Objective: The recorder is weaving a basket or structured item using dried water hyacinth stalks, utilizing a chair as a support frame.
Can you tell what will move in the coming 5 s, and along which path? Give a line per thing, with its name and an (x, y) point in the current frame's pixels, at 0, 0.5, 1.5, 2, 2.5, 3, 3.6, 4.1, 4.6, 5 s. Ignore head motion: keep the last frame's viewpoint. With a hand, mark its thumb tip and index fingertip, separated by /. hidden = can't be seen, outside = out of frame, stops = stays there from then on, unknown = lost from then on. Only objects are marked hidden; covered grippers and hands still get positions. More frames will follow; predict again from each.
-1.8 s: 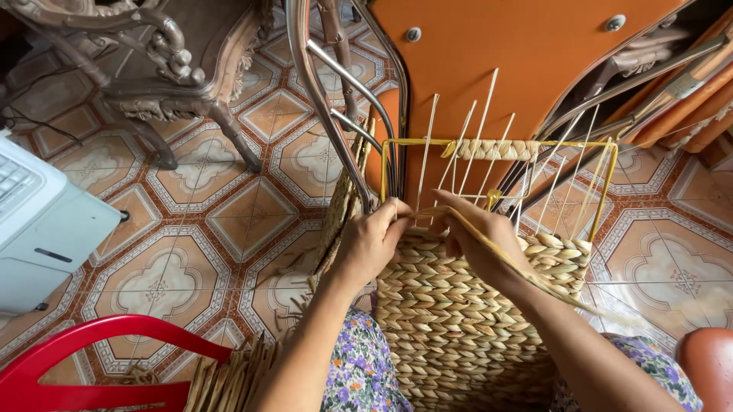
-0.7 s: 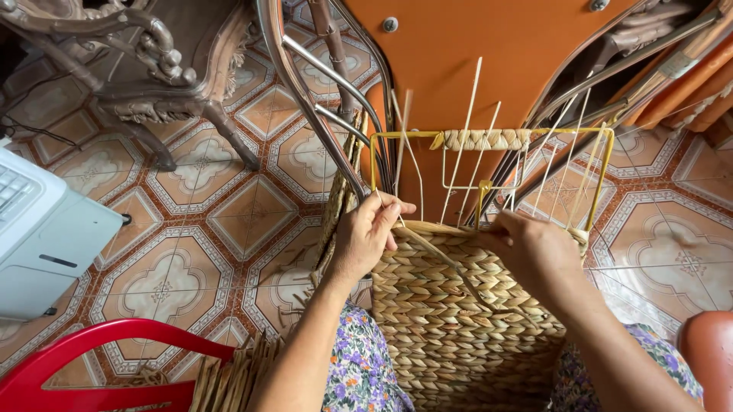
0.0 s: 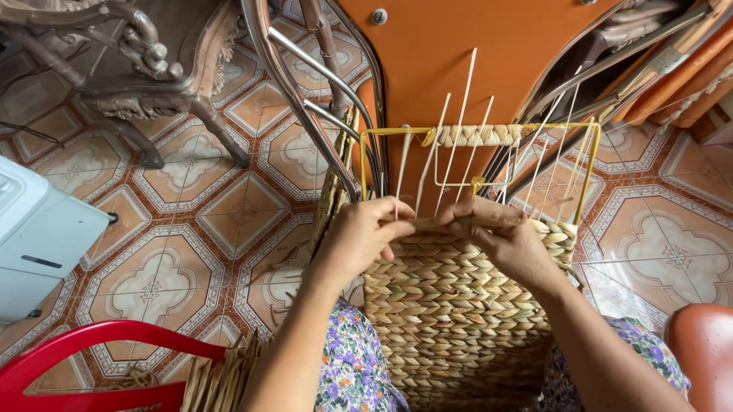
woven basket panel with yellow wire frame: (464, 275) (465, 278) (472, 250) (457, 262) (439, 277) (472, 273) (465, 265) (467, 264) (463, 263) (469, 268)
dried water hyacinth stalk: (441, 225) (441, 250) (455, 232) (426, 243) stops
long dried water hyacinth stalk: hidden hidden hidden (210, 404) (271, 295) (602, 196) (622, 233) (612, 229) (621, 224) (594, 229)
left hand: (408, 228)/(411, 212) (412, 210)/(413, 213) (240, 272)/(246, 263) (231, 401)/(223, 398) (260, 320)/(265, 315) (401, 222)/(399, 217) (413, 217)/(409, 207) (417, 220)/(415, 217) (434, 214)/(433, 211) (419, 211)/(419, 207)
right hand: (457, 226)/(441, 223) (423, 244)/(412, 223) (517, 213)/(529, 218) unknown

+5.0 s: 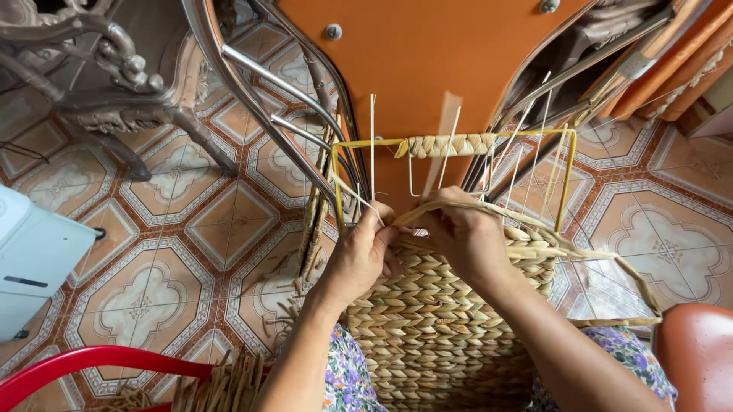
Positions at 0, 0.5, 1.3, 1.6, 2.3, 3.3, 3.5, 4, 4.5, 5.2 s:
dried water hyacinth stalk: (401, 260) (401, 260) hidden hidden hidden hidden (476, 207) (545, 179) (517, 202) (450, 206)
long dried water hyacinth stalk: (561, 243) (568, 188) (608, 269) (572, 196) (609, 262) (628, 297) (628, 305) stops
left hand: (392, 228)/(393, 223) (412, 226)/(416, 220) (413, 222)/(414, 219) (419, 225)/(413, 225) (420, 221)/(421, 222) (435, 225)/(437, 218) (444, 225)/(439, 219) (436, 234)/(429, 235) (431, 210)/(429, 212) (438, 224)/(439, 218)
right hand: (428, 212)/(425, 203) (457, 239)/(452, 211) (453, 241)/(461, 236) (448, 234)/(448, 217) (469, 233)/(465, 210) (476, 241)/(472, 232) (493, 211)/(507, 202) (442, 222)/(439, 210) (463, 214)/(455, 207) (465, 218)/(454, 206)

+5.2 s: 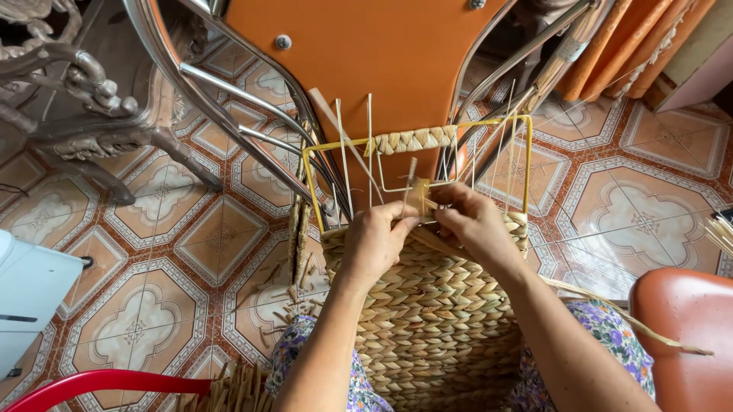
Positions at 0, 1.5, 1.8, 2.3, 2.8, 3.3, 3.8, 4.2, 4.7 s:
dried water hyacinth stalk: (426, 200) (478, 196) (477, 198) (504, 214) (488, 267) stops
long dried water hyacinth stalk: (561, 286) (561, 286) (561, 286) (561, 286) (624, 270) (634, 181) (632, 259) (618, 246) (614, 122)
left hand: (417, 220)/(417, 214) (354, 196)/(349, 189) (339, 195)/(330, 189) (310, 211)/(326, 220) (415, 240)/(431, 214) (428, 223)/(429, 217) (422, 223)/(425, 217) (424, 224)/(428, 216) (424, 216)/(424, 217)
right hand: (442, 211)/(431, 200) (540, 208)/(541, 193) (553, 198)/(536, 202) (562, 205)/(556, 198) (494, 255)/(498, 242) (459, 209)/(458, 199) (440, 209)/(445, 209) (443, 216)/(443, 226) (516, 207)/(496, 217)

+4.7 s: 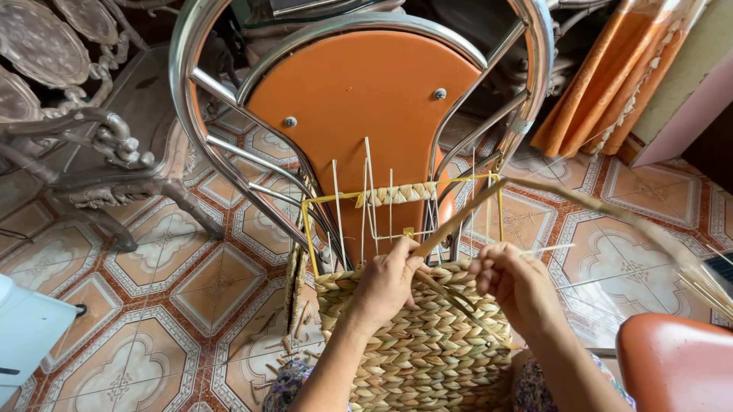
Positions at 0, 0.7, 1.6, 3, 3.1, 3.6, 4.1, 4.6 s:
long dried water hyacinth stalk: (550, 189) (485, 270) (550, 282) (482, 278) (472, 275) (521, 231) (508, 221) (487, 258)
left hand: (419, 258)/(419, 258) (438, 250)/(437, 252) (442, 259)/(437, 249) (440, 248)/(435, 239) (455, 252)/(448, 235) (462, 254)/(450, 257) (449, 252)/(449, 252) (470, 251)/(473, 249)
right hand: (501, 250)/(483, 259) (485, 266)/(500, 258) (468, 262)/(466, 252) (490, 264)/(499, 257) (480, 280)/(490, 269) (479, 261)/(475, 249) (491, 244)/(475, 247) (496, 261)/(510, 252)

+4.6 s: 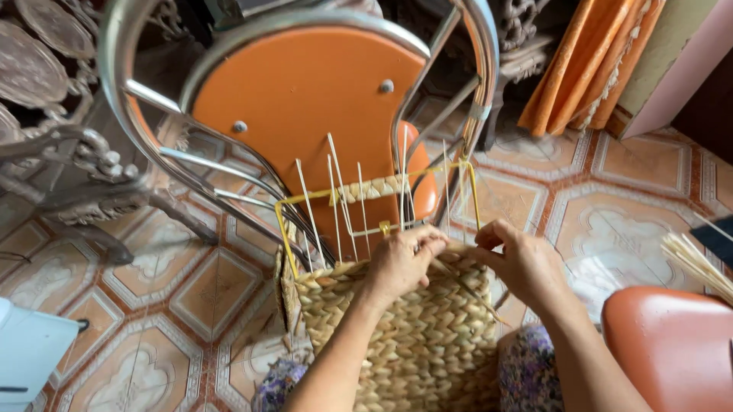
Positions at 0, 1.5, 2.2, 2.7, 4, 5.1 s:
woven basket panel with yellow wire frame: (395, 315) (396, 308) (397, 305) (397, 308) (405, 309) (449, 280)
long dried water hyacinth stalk: (464, 248) (494, 218) (483, 267) (481, 265) (506, 235) (507, 228)
left hand: (444, 243)/(448, 240) (444, 238)/(443, 237) (465, 236)/(469, 227) (459, 231)/(461, 232) (439, 228)/(439, 229) (250, 351)/(253, 333)
right hand: (471, 251)/(485, 240) (458, 230)/(453, 214) (483, 245)/(489, 234) (482, 233)/(497, 229) (461, 250)/(459, 245) (516, 224)/(511, 218)

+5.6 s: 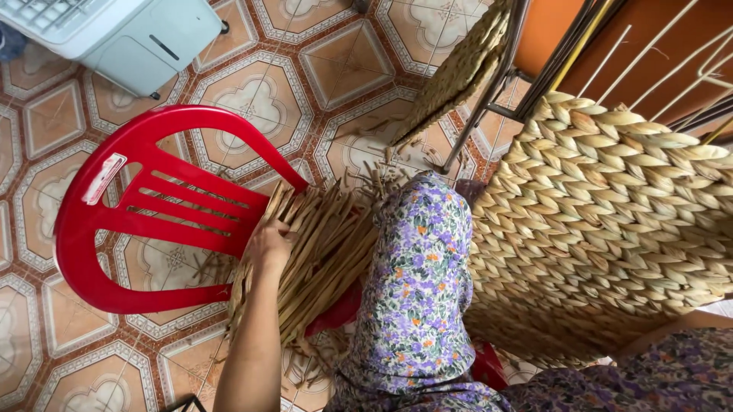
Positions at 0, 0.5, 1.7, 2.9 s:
woven basket panel with yellow wire frame: hidden hidden (714, 220) (678, 216)
pale dried water hyacinth stalk: (281, 227) (354, 128) outside outside
left hand: (295, 234)/(286, 228) (347, 148)/(357, 147) outside outside

